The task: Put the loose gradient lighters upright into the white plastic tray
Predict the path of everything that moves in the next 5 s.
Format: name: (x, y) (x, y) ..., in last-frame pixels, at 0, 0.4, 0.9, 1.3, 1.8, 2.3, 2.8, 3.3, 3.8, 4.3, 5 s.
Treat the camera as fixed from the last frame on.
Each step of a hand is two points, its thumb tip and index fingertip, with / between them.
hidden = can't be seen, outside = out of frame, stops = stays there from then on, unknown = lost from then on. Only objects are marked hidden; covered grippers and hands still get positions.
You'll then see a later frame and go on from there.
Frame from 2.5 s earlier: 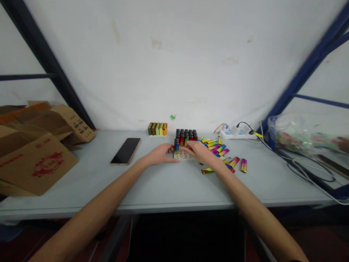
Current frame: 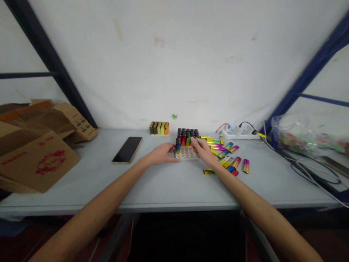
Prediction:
green-gold gradient lighter: (195, 140) (195, 147) (195, 146) (196, 147) (194, 147) (188, 149) (183, 148) (179, 151) stops
right hand: (191, 139)/(195, 147) (190, 145)/(195, 152) (186, 143)/(195, 152) (190, 145)/(195, 152) (186, 144)/(194, 151) (184, 145)/(190, 151) (182, 146)/(189, 151) (179, 151)/(183, 152) (178, 152)/(182, 152) (207, 137)/(206, 138) (206, 149)/(200, 148)

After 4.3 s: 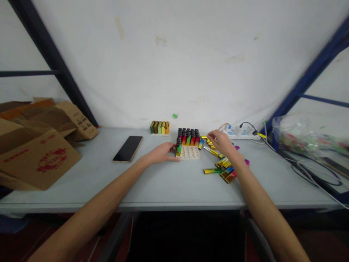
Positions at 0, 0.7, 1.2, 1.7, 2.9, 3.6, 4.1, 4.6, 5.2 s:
blue-gold gradient lighter: (201, 145) (202, 148) (207, 143) (200, 141) (197, 147) (197, 146) (197, 147) (189, 145) (183, 151)
right hand: (207, 137)/(206, 138) (206, 149)/(200, 148) (205, 145)/(207, 145) (198, 140)/(196, 141) (195, 139)/(197, 150) (195, 140)/(197, 150) (195, 139)/(196, 149) (187, 144)/(188, 144) (180, 150)/(186, 153)

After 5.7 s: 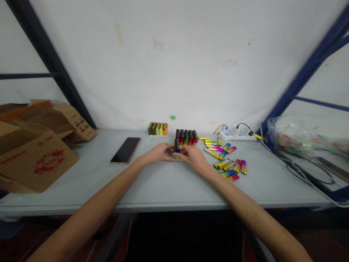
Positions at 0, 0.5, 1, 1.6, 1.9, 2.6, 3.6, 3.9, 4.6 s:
blue-gold gradient lighter: hidden (203, 138) (204, 144) (205, 147) (203, 147) (203, 153) stops
right hand: (174, 153)/(181, 155) (208, 137)/(206, 135) (208, 141)/(206, 139) (206, 145)/(200, 145) (207, 151)/(204, 147) (211, 145)/(210, 145) (222, 146)/(224, 146) (221, 149)/(224, 149) (219, 145)/(220, 145)

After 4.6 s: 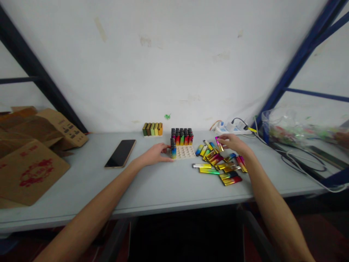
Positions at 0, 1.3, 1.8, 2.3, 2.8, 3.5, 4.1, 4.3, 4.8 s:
magenta-gold gradient lighter: (219, 143) (194, 145) (191, 146) (191, 148) (189, 143) (182, 144) (179, 144) stops
right hand: (215, 141)/(217, 142) (191, 141)/(194, 148) (187, 139)/(191, 150) (188, 144)/(192, 151) (188, 135)/(186, 146) (181, 143)/(181, 141) (180, 146)/(177, 142) (181, 145)/(179, 140) (209, 144)/(213, 144)

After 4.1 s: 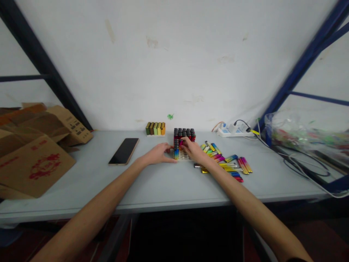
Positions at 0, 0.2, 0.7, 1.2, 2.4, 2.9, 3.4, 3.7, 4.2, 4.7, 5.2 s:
blue-gold gradient lighter: hidden hidden (216, 144) (213, 137) (199, 143) (199, 144) (193, 144) (186, 148) (183, 147) (180, 145) (180, 144)
right hand: (182, 146)/(179, 141) (183, 145)/(181, 139) (211, 144)/(214, 145) (212, 140)/(210, 139) (192, 140)/(198, 150) (193, 143)/(197, 150) (188, 143)/(188, 144) (186, 143)/(189, 148) (184, 144)/(186, 147) (182, 147)/(182, 148) (190, 141)/(190, 142)

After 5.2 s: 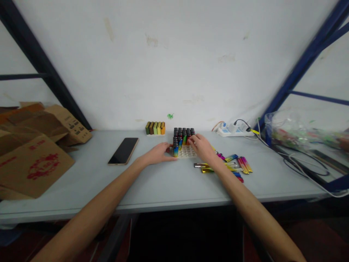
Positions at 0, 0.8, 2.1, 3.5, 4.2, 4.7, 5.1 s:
teal-gold gradient lighter: hidden (207, 152) (204, 143) (201, 145) (197, 150) (182, 149) (181, 148)
right hand: (190, 141)/(190, 142) (201, 159)/(200, 155) (202, 135)/(207, 146) (200, 140)/(203, 150) (188, 147)/(189, 147) (182, 145)/(182, 145) (181, 146)/(181, 147)

